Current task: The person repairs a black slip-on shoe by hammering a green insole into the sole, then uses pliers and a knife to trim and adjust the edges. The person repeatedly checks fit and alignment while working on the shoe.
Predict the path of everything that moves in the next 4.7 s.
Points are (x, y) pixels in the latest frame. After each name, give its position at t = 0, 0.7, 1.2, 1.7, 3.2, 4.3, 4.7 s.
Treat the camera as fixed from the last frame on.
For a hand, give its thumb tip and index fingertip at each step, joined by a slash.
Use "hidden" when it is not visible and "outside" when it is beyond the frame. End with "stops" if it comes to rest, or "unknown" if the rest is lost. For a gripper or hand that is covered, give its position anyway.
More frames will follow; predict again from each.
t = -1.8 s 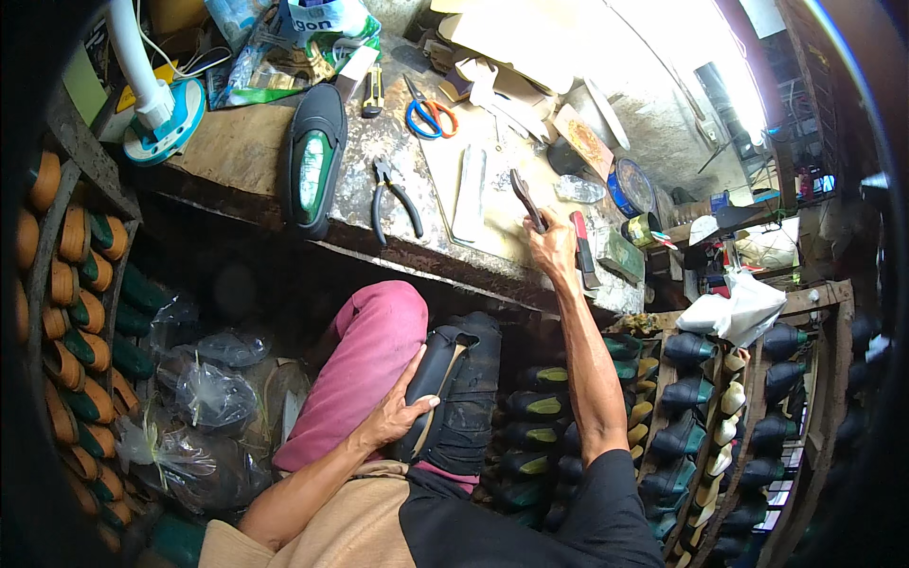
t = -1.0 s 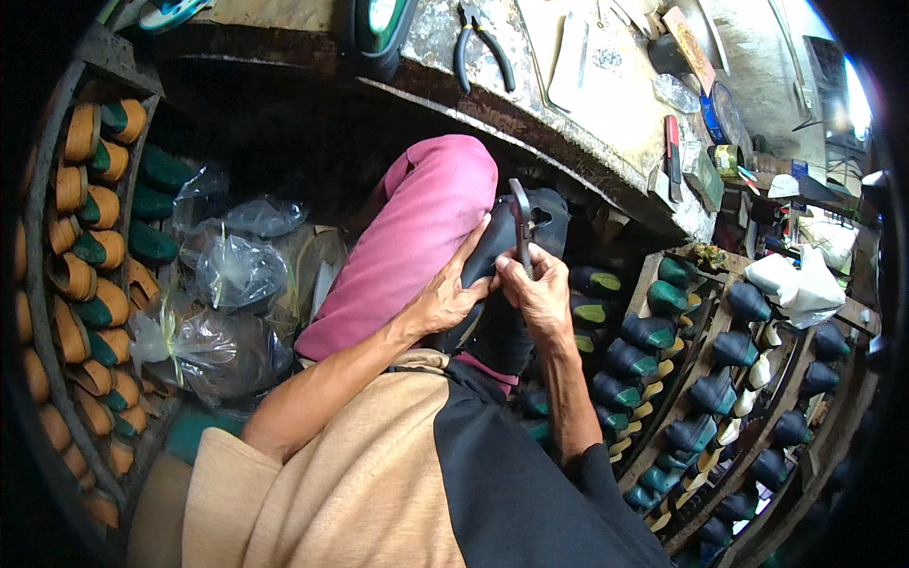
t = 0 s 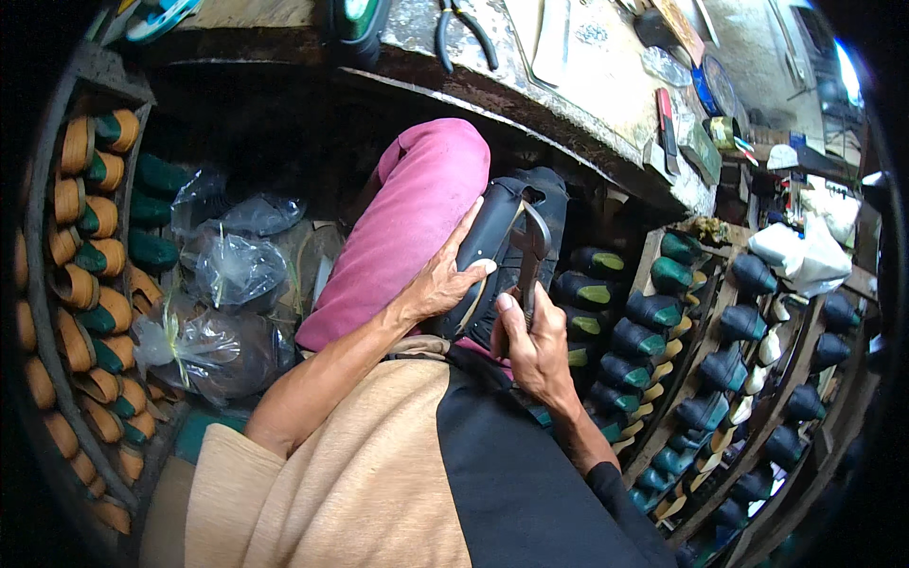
black slip-on shoe on a green last: (490, 248) (480, 252) (475, 258) (477, 263) (482, 253) (484, 237) (484, 246)
metal lasting pincers: (531, 256) (498, 267) (538, 283) (524, 256) (613, 63) (524, 189) (512, 187)
left hand: (496, 267)/(478, 199) (495, 278)/(482, 202) (478, 213)/(490, 188) (483, 220)/(493, 191) (502, 237)/(490, 180) (501, 235)/(494, 178) (496, 232)/(487, 174)
right hand: (496, 290)/(498, 304) (487, 302)/(499, 304) (548, 313)/(560, 304) (545, 284)/(560, 276) (608, 87)/(610, 80) (498, 224)/(503, 232) (492, 216)/(497, 227)

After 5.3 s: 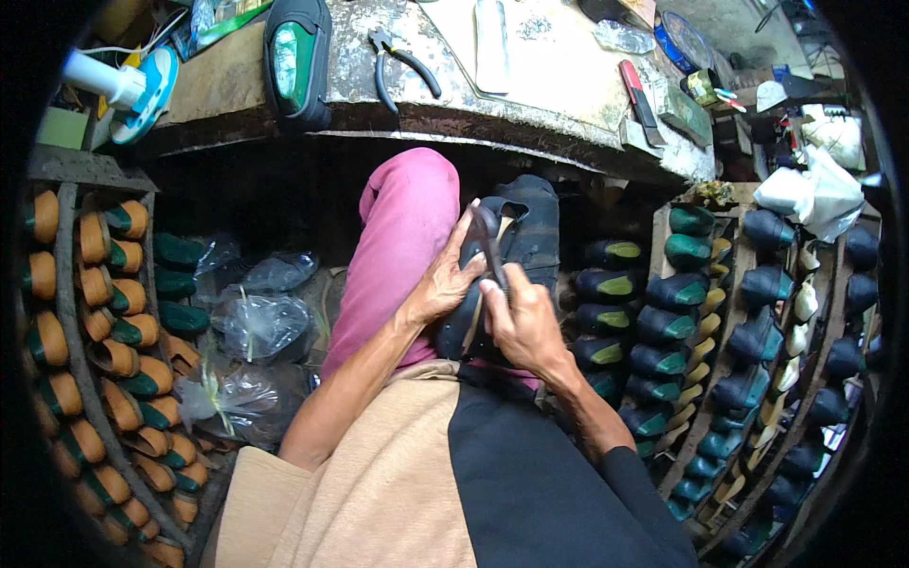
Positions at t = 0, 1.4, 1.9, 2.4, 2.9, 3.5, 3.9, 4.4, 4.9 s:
metal lasting pincers: (489, 247) (529, 258) (526, 270) (591, 174) (529, 27) (551, 199) (537, 197) (531, 192) (539, 230)
left hand: (494, 258)/(473, 202) (479, 213)/(490, 193) (490, 219)/(492, 194) (506, 236)/(499, 197) (497, 227)/(487, 185) (505, 236)/(483, 176) (502, 238)/(479, 177) (500, 237)/(475, 177) (509, 234)/(480, 183)
right hand: (488, 281)/(494, 289) (556, 288)/(563, 274) (531, 302)/(542, 319) (600, 213)/(618, 214) (533, 51)/(538, 37) (525, 229)/(521, 235) (512, 229)/(510, 238) (508, 225)/(510, 236) (519, 250)/(515, 266)

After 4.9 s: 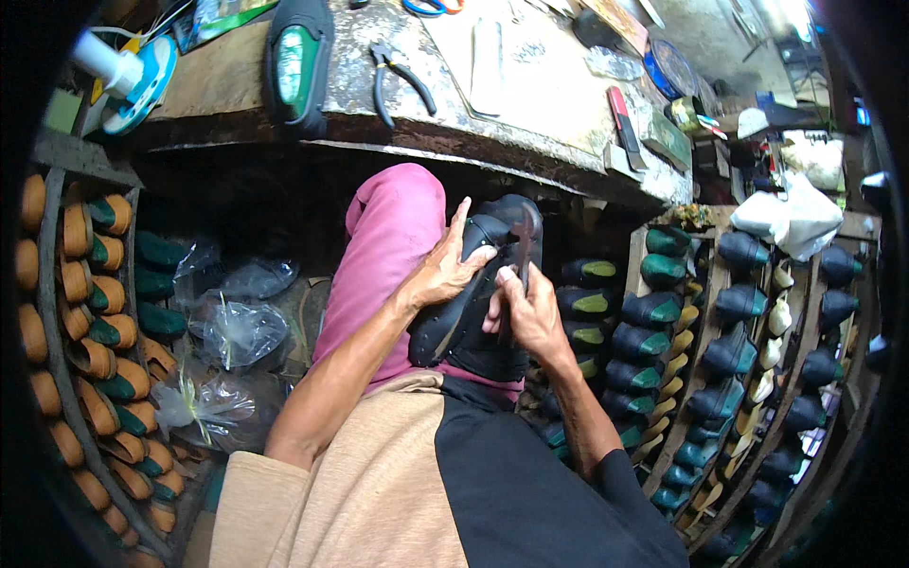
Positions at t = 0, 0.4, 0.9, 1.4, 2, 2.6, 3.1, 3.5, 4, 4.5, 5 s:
metal lasting pincers: (523, 248) (504, 255) (494, 259) (583, 164) (580, 146) stops
small black-handled cutting pliers: (393, 80) (393, 80) (393, 80) (393, 80) (393, 80) (429, 89) (493, 342) (488, 329) (482, 313) (489, 302) (464, 157)
left hand: (492, 251)/(464, 200) (498, 262)/(473, 198) (489, 266)/(463, 203) (492, 265)/(482, 202) (487, 224)/(481, 189) (470, 219)/(465, 187) (475, 227)/(476, 194) (467, 224)/(481, 193) (469, 224)/(483, 195) (469, 222)/(482, 194) (492, 230)/(486, 201)
right hand: (502, 268)/(498, 283) (500, 280)/(509, 283) (492, 289)/(495, 286) (567, 184)/(591, 172) (467, 128)/(481, 119) (440, 103)/(446, 122) (491, 358)/(493, 379) (500, 337)/(481, 368) (499, 313)/(504, 357) (494, 324)/(513, 320) (460, 181)/(483, 176)

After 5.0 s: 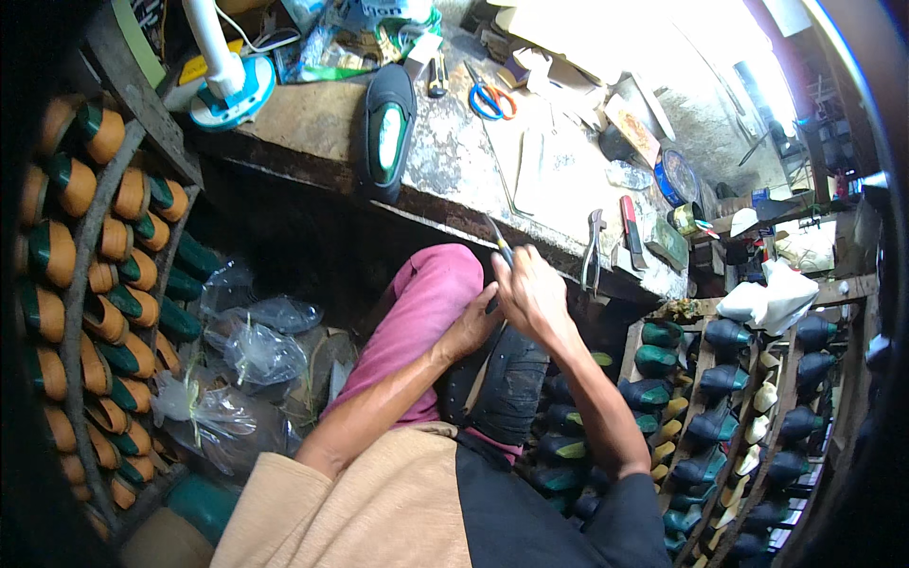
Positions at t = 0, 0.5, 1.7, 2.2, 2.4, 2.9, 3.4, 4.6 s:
small black-handled cutting pliers: (501, 244) (476, 160) stops
red-handled knife: (632, 231) (632, 231) (649, 214) (635, 301) (652, 287) (598, 301) (634, 298) (664, 260)
left hand: (513, 309)/(509, 286) (504, 319)/(507, 293) (495, 285)/(490, 283) stops
right hand: (496, 263)/(513, 263) (529, 291)/(533, 285) (627, 229)/(647, 228) (638, 293)/(636, 290) (654, 274)/(648, 276) (604, 297)/(608, 281) (642, 283)/(636, 278) (653, 244)/(650, 244)

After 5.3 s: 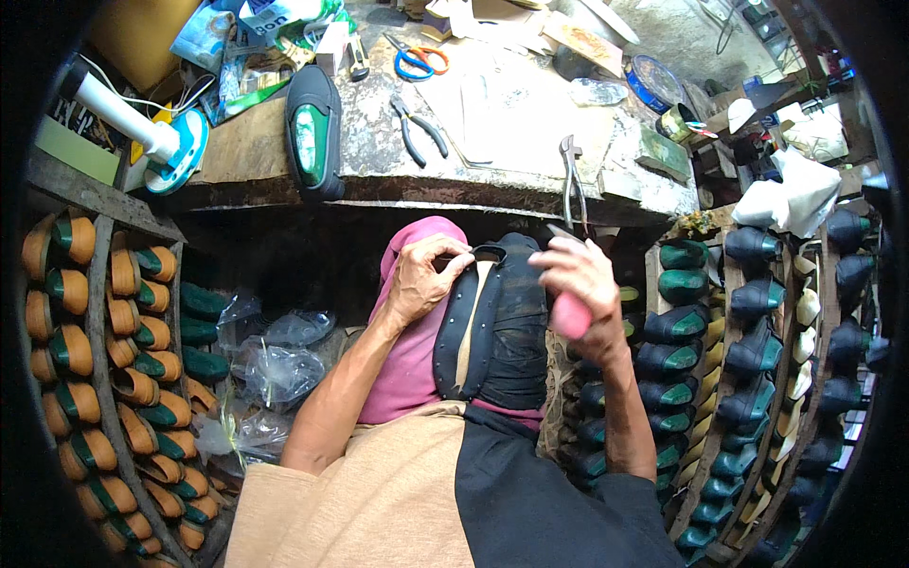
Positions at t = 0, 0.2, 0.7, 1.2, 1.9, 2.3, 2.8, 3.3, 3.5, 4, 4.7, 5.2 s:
red-handled knife: (570, 298) (531, 339) (525, 343) (522, 335) (514, 332) (539, 305) (541, 345) (520, 343) (517, 336) (515, 329) (510, 326) (536, 297)
left hand: (469, 260)/(467, 253) (470, 261)/(469, 256) (506, 258)/(499, 252) (508, 260)/(501, 252) (510, 255)/(501, 248) (512, 250)/(503, 244) (508, 273)/(504, 258) (508, 252)/(508, 248) (511, 256)/(507, 250) (513, 255)/(509, 251) (515, 248)/(510, 244) (514, 243)/(510, 240)
right hand: (553, 292)/(550, 286) (516, 359)/(512, 349) (515, 364)/(511, 350) (513, 355)/(506, 342) (505, 352)/(502, 339) (519, 325)/(524, 309) (527, 359)/(528, 346) (505, 364)/(502, 347) (501, 355)/(498, 341) (502, 351)/(502, 337) (499, 347)/(495, 333) (524, 310)/(521, 296)

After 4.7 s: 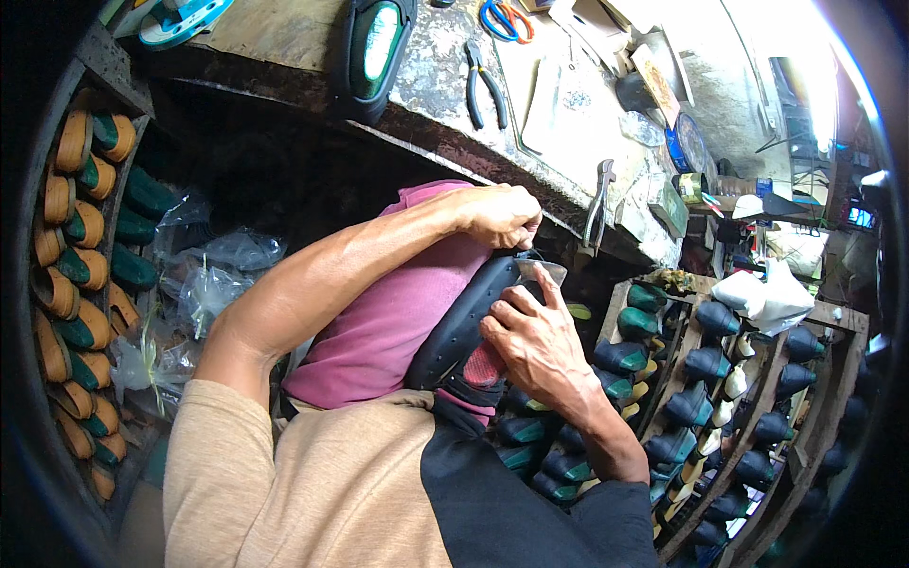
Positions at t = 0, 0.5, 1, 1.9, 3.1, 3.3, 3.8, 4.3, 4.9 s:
black slip-on shoe on a green last: (460, 318) (466, 314) (460, 317) (447, 323) (483, 319) (486, 322) (464, 313) (464, 327) (455, 329)
red-handled knife: (508, 325) (547, 306) (513, 320) (531, 374) (529, 378) (516, 382) (466, 406) (448, 400) (426, 418)
left hand: (527, 245)/(520, 238) (527, 240)/(520, 233) (527, 239)/(520, 232) (537, 281)/(520, 267) (432, 277)/(460, 262) (433, 292)/(456, 278) (393, 291)/(403, 289) (423, 282)/(419, 280) (408, 293)/(401, 295)
right hand: (493, 343)/(490, 327) (532, 314)/(532, 299) (496, 337)/(493, 325) (533, 381)/(534, 361) (503, 382)/(520, 361) (491, 391)/(505, 370) (445, 411)/(452, 395) (430, 407)/(435, 388) (402, 428)/(409, 408)

